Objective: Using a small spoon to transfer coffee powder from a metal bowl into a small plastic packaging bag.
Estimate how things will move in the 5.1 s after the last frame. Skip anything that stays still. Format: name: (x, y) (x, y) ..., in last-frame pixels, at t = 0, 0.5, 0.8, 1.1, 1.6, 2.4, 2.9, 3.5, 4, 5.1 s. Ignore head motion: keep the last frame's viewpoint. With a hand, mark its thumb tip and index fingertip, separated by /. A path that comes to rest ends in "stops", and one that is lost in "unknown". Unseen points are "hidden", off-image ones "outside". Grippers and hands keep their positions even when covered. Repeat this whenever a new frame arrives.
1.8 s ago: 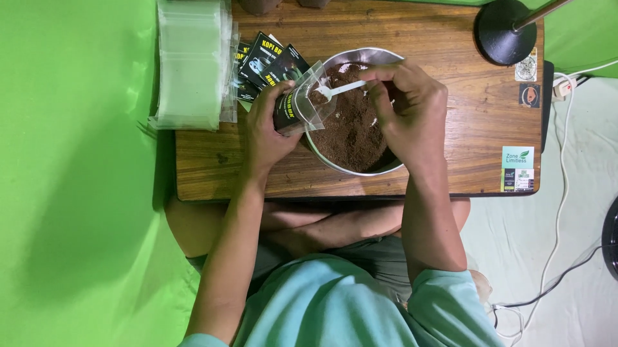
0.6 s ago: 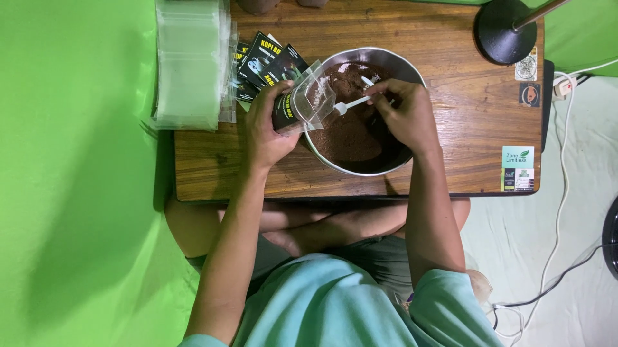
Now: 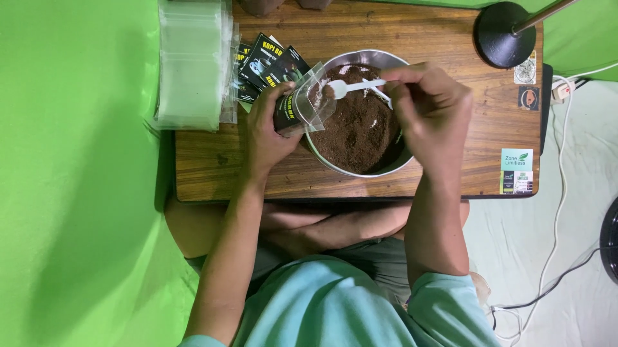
small white plastic spoon: (355, 87) (375, 93) (356, 115) (360, 110) (353, 89) (342, 84) (349, 116) (377, 83) (348, 89) (352, 118)
right hand: (392, 85)/(386, 78) (414, 86)/(401, 83) (378, 113)/(370, 109) (390, 108)/(379, 103) (386, 87)/(383, 77) (385, 86)/(369, 83) (370, 115)/(361, 109) (409, 79)/(403, 74) (388, 84)/(378, 82) (376, 115)/(367, 113)

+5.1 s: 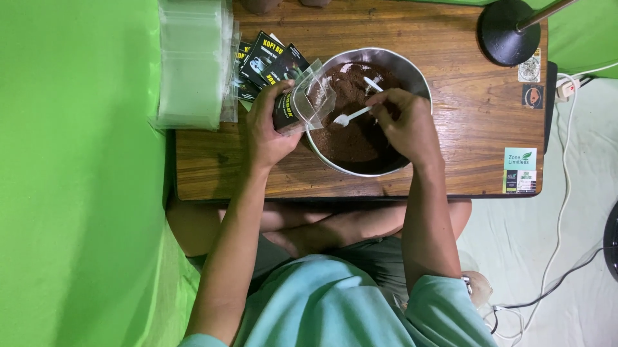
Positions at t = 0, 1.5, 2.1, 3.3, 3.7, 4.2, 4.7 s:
small white plastic spoon: (353, 116) (372, 93) (362, 107) (345, 81) (372, 82) (350, 115) (372, 86)
right hand: (378, 112)/(369, 110) (403, 92)/(392, 90) (394, 103)/(382, 97) (388, 83)/(373, 80) (411, 83)/(398, 79) (376, 113)/(365, 108) (403, 85)/(401, 81)

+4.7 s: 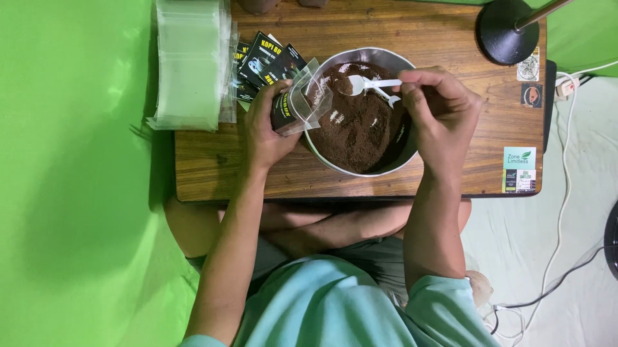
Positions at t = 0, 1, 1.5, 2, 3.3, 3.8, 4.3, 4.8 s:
small white plastic spoon: (372, 84) (338, 92) (349, 119) (373, 95) (350, 118) (368, 100) (341, 93) (357, 85)
right hand: (403, 83)/(401, 79) (384, 101)/(366, 100) (375, 117)/(364, 111) (406, 92)/(400, 88) (376, 114)/(366, 109) (400, 96)/(391, 89) (380, 93)/(370, 88) (401, 89)/(387, 85)

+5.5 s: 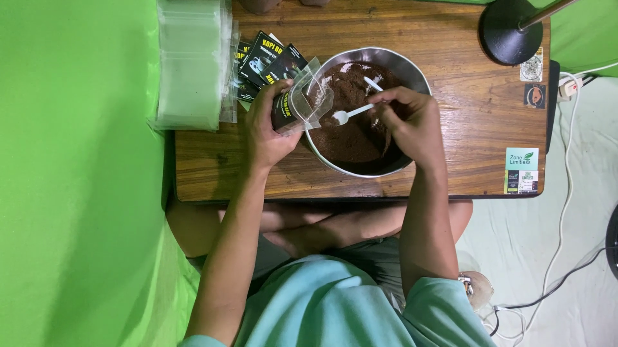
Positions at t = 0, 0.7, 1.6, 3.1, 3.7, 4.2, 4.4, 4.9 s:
small white plastic spoon: (353, 113) (344, 92) (342, 113) (366, 87) (348, 113) (353, 88) (351, 88) (360, 91)
right hand: (379, 110)/(369, 103) (381, 100)/(376, 95) (366, 111)/(356, 106) (406, 88)/(394, 85) (377, 111)/(366, 105) (390, 93)/(386, 87) (391, 95)/(385, 90) (395, 92)/(382, 88)

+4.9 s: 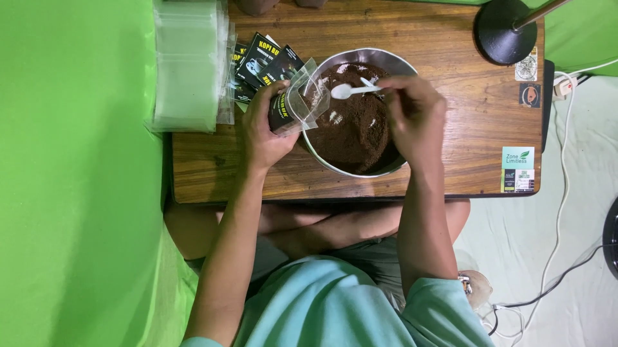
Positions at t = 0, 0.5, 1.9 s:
small white plastic spoon: (356, 91) (346, 110) (347, 93)
right hand: (392, 91)/(379, 87) (374, 108)/(363, 103) (376, 98)/(363, 93)

